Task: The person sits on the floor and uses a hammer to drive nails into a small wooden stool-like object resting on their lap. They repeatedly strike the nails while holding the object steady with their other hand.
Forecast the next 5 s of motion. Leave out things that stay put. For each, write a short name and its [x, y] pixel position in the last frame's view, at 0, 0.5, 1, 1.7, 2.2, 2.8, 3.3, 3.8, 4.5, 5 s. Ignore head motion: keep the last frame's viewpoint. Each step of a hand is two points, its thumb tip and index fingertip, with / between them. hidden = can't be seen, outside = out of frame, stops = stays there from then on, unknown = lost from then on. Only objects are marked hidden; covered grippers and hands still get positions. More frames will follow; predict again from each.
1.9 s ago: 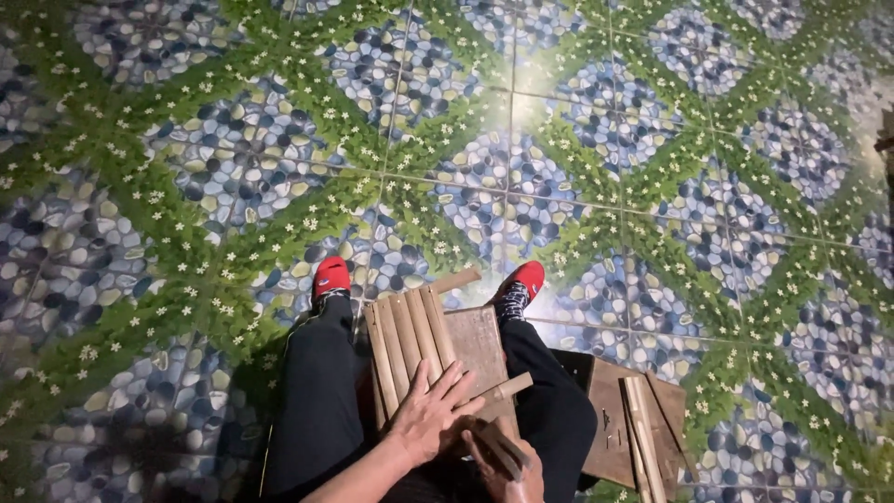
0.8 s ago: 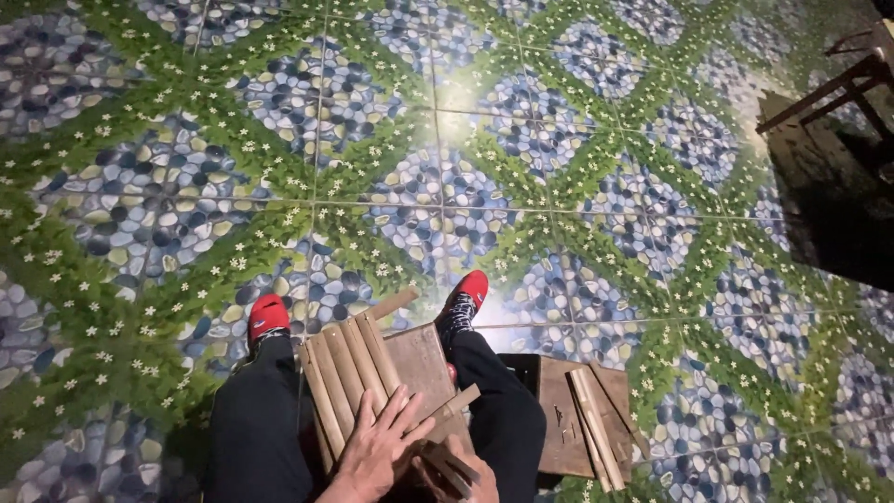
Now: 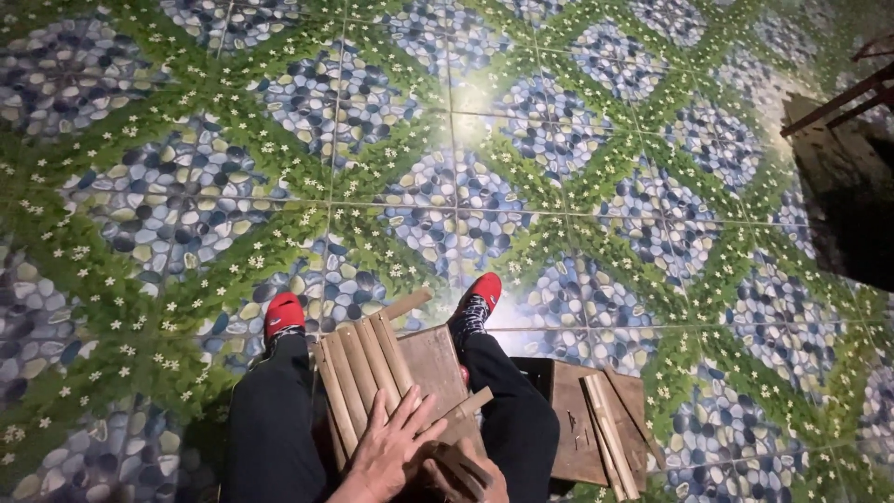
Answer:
bamboo slat panel: [372, 384] [372, 387] [374, 397] [379, 399] [368, 390] [354, 378] [338, 386] [331, 407] [328, 413] [313, 411]
claw hammer: [461, 469] [481, 467] [475, 454] [474, 459] [482, 463] [502, 459] [519, 466] [512, 468] [477, 478] [478, 476]
left hand: [436, 456]/[447, 420] [393, 426]/[381, 388] [346, 368]/[318, 348] [351, 387]/[334, 345] unknown
right hand: [461, 447]/[439, 445] [460, 456]/[461, 465] [450, 445]/[457, 444] [447, 447]/[454, 442] [455, 453]/[465, 455] [489, 464]/[476, 448] [521, 448]/[513, 464] [496, 470]/[494, 457] [473, 483]/[459, 467] unknown

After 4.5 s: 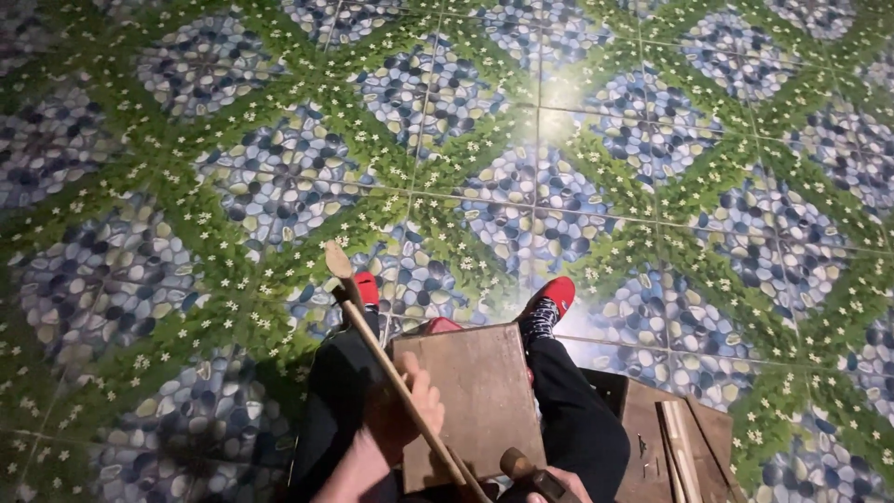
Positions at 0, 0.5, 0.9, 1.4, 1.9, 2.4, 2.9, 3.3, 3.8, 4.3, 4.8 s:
bamboo slat panel: [402, 387] [393, 382] [393, 385] [422, 362] [436, 378] [436, 388] stops
claw hammer: [538, 479] [540, 478] [542, 477] [544, 475] [556, 468] [552, 466] [562, 470] [562, 465] [563, 457] [559, 462] [548, 457]
left hand: [404, 375]/[410, 372] [395, 378]/[427, 365] [398, 384]/[417, 371] [408, 367]/[405, 351] [430, 375]/[403, 382] [434, 389]/[421, 377] [433, 440]/[425, 459] [493, 440]/[498, 418] [485, 438]/[513, 407] [489, 437]/[500, 411] [472, 425]/[497, 412]

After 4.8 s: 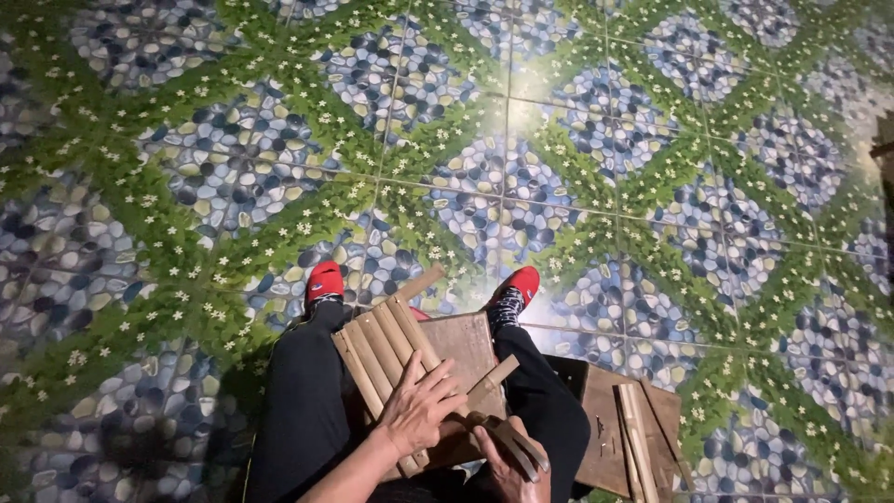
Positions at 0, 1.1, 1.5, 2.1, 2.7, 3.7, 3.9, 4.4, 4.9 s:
left hand: [437, 414]/[462, 400] [448, 408]/[470, 409] [447, 410]/[469, 410] [451, 443]/[481, 382] [458, 433]/[479, 384] [466, 438]/[481, 383] [465, 442]/[483, 383] [468, 434]/[478, 379] [470, 441]/[479, 381]
right hand: [475, 432]/[495, 439] [477, 433]/[486, 426] [469, 438]/[478, 433] [482, 425]/[497, 442] [467, 423]/[495, 443] [471, 423]/[492, 440] [486, 432]/[473, 414] [466, 422]/[491, 441] [479, 433]/[468, 415]

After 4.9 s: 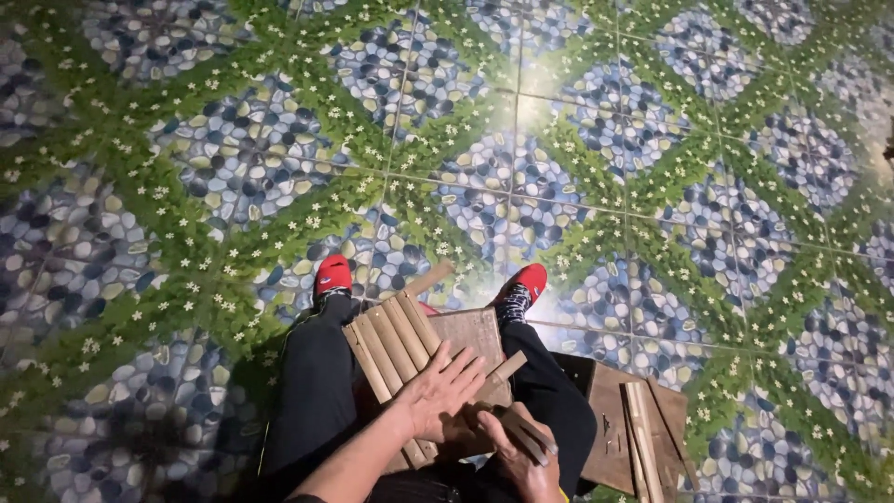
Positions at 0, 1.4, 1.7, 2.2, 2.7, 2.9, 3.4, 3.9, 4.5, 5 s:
right hand: [488, 425]/[477, 408] [483, 424]/[483, 422] [490, 427]/[479, 409] [492, 425]/[481, 412] [482, 424]/[494, 431] [483, 427]/[485, 421] [486, 431]/[484, 425] [477, 423]/[489, 430] [488, 417]/[510, 436] [493, 428]/[477, 412]

